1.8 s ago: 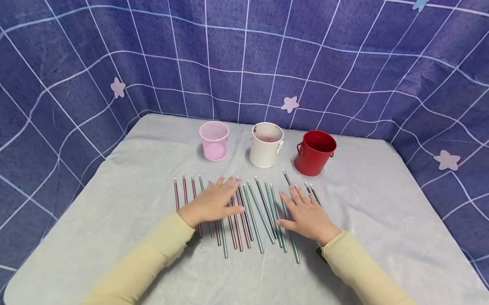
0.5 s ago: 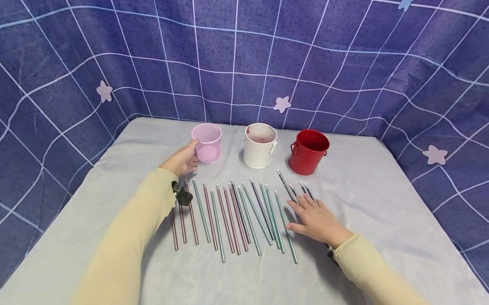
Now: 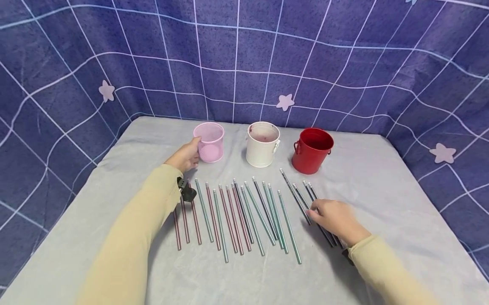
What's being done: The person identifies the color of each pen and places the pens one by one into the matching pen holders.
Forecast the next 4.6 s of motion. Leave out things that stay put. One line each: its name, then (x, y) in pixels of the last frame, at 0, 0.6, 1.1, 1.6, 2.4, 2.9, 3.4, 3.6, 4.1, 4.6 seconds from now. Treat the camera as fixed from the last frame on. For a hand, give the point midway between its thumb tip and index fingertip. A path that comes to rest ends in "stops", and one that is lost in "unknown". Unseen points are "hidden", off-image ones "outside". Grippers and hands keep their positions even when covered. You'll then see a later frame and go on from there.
dark pencil with white eraser: (325, 214) (326, 215) (325, 215) (325, 215) (325, 218) (328, 214) (332, 205) (332, 201) (328, 182) (329, 166)
right hand: (306, 212) (323, 216) (320, 214) (319, 213) (316, 215) (318, 210) (322, 200) (324, 196) (318, 184) (322, 168)

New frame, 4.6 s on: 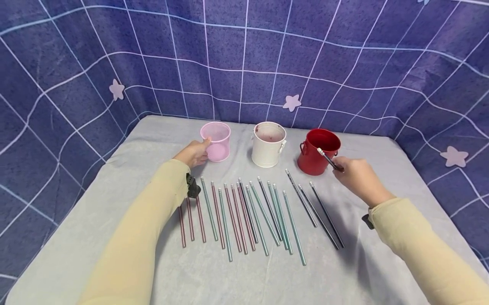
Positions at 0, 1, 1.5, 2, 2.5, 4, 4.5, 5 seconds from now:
dark pencil with white eraser: (336, 167) (336, 151) (332, 141) (331, 128) (333, 115) (339, 128) (338, 133) (337, 135)
right hand: (329, 169) (327, 146) (322, 139) (325, 130) (328, 112) (335, 125) (334, 130) (332, 134)

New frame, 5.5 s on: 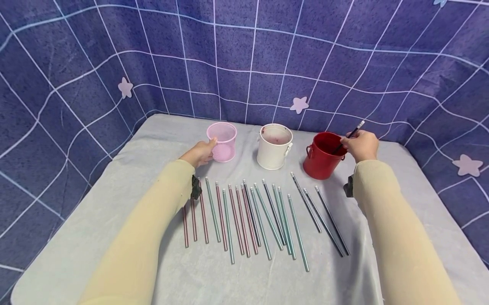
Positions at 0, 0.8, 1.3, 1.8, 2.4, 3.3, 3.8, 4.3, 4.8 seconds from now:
right hand: (340, 140) (345, 142) (346, 146) (350, 147) (328, 175) (319, 214) stops

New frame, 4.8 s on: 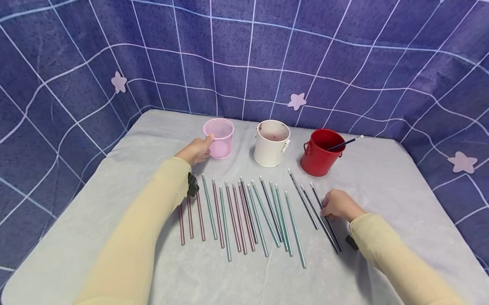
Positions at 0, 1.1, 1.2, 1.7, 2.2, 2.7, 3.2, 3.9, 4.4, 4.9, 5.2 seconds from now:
dark pencil with white eraser: (326, 217) (325, 217) (325, 217) (325, 214) (328, 204) (333, 197) (338, 173) (351, 138) (363, 119) (384, 96) (386, 94)
right hand: (318, 213) (316, 211) (316, 213) (315, 209) (320, 201) (323, 194) (330, 171) (348, 139) (358, 122) (378, 101) (378, 99)

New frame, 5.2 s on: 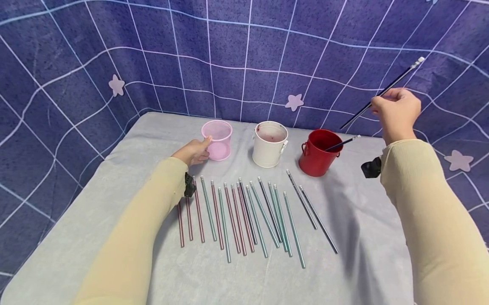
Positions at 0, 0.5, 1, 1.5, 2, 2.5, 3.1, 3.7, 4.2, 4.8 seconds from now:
dark pencil with white eraser: (381, 94) (380, 107) (380, 112) (373, 120) (366, 125) (361, 128) (353, 133) (354, 139) (350, 140) (343, 144)
right hand: (374, 99) (374, 111) (372, 115) (365, 124) (358, 128) (353, 131) (346, 137) (344, 140) (341, 143) (337, 146)

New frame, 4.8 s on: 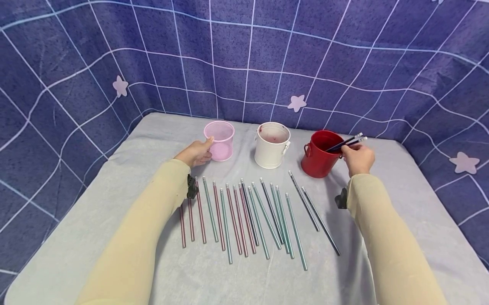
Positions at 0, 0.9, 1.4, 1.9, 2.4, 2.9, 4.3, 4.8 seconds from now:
right hand: (340, 148) (331, 159) (312, 195) (309, 210) stops

